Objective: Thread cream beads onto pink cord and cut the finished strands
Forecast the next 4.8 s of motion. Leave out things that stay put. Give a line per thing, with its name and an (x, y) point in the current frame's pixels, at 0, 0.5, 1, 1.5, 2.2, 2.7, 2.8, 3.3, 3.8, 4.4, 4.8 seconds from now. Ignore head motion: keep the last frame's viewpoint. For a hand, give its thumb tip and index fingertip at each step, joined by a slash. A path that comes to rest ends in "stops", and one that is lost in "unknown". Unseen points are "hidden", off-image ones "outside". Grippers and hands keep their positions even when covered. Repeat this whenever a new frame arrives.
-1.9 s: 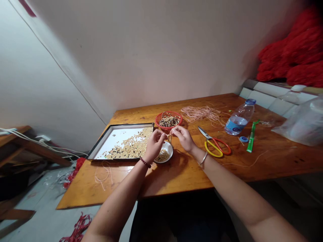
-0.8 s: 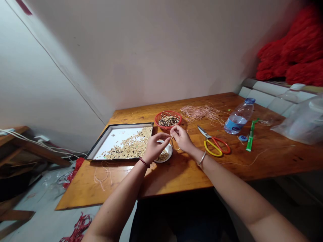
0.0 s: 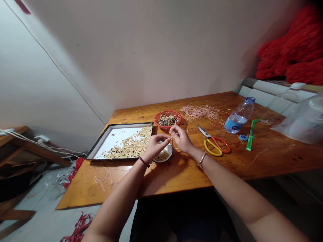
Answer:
left hand: (172, 140)/(172, 139) (173, 141)/(171, 142) (167, 139)/(168, 141) (168, 135)/(168, 135) (171, 137)/(170, 136) (167, 135)/(168, 135) stops

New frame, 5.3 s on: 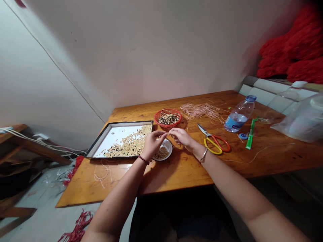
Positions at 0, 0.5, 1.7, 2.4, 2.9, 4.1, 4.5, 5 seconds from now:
pink cord with cream beads: (171, 137) (171, 137) (168, 134) (167, 131) (166, 131) (169, 137) (168, 138) (173, 140)

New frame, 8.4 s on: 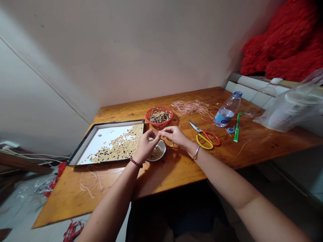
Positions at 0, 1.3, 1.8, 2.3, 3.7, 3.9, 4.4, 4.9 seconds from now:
pink cord with cream beads: (166, 141) (167, 140) (167, 140) (166, 141) (167, 137) (166, 136) (166, 135) (162, 132)
left hand: (161, 134)/(158, 138) (163, 137)/(162, 135) (162, 136)/(159, 133) (162, 137)/(159, 136) (162, 133)/(160, 132) (159, 130)/(158, 130) (158, 130)/(153, 128) (157, 130)/(151, 128)
right hand: (159, 133)/(158, 135) (160, 131)/(160, 134) (159, 132)/(159, 135) (159, 133)/(159, 135) (162, 128)/(163, 131) (164, 125)/(165, 129) stops

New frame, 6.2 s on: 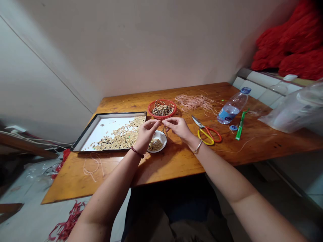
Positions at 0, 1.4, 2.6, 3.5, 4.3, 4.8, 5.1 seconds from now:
pink cord with cream beads: (165, 129) (165, 129) (165, 129) (166, 131) (165, 131) (167, 136) (166, 134)
left hand: (160, 123)/(161, 123) (162, 127)/(161, 126) (163, 129)/(163, 127) stops

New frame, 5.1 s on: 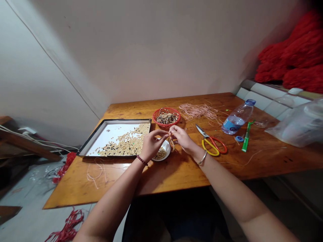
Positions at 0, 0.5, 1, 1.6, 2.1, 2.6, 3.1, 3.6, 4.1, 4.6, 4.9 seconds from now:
pink cord with cream beads: (171, 142) (174, 139) (173, 137) (173, 137) (173, 136) (171, 134) (170, 135) (170, 136) (167, 133) stops
left hand: (169, 137)/(169, 135) (169, 136)/(168, 137) (166, 134)/(165, 137) (165, 133)/(164, 136) (164, 132)/(164, 135) (167, 134)/(164, 137) (167, 134)/(163, 135) (167, 133)/(163, 135) (165, 132)/(162, 134) stops
right hand: (169, 130)/(171, 133) (172, 126)/(174, 132) (174, 125)/(174, 131) (175, 124)/(176, 130) (175, 124)/(176, 131) (172, 127)/(173, 132) (173, 126)/(175, 131) (172, 126)/(175, 131) (174, 127)/(174, 133) (169, 137)/(169, 135) (169, 137)/(167, 135)

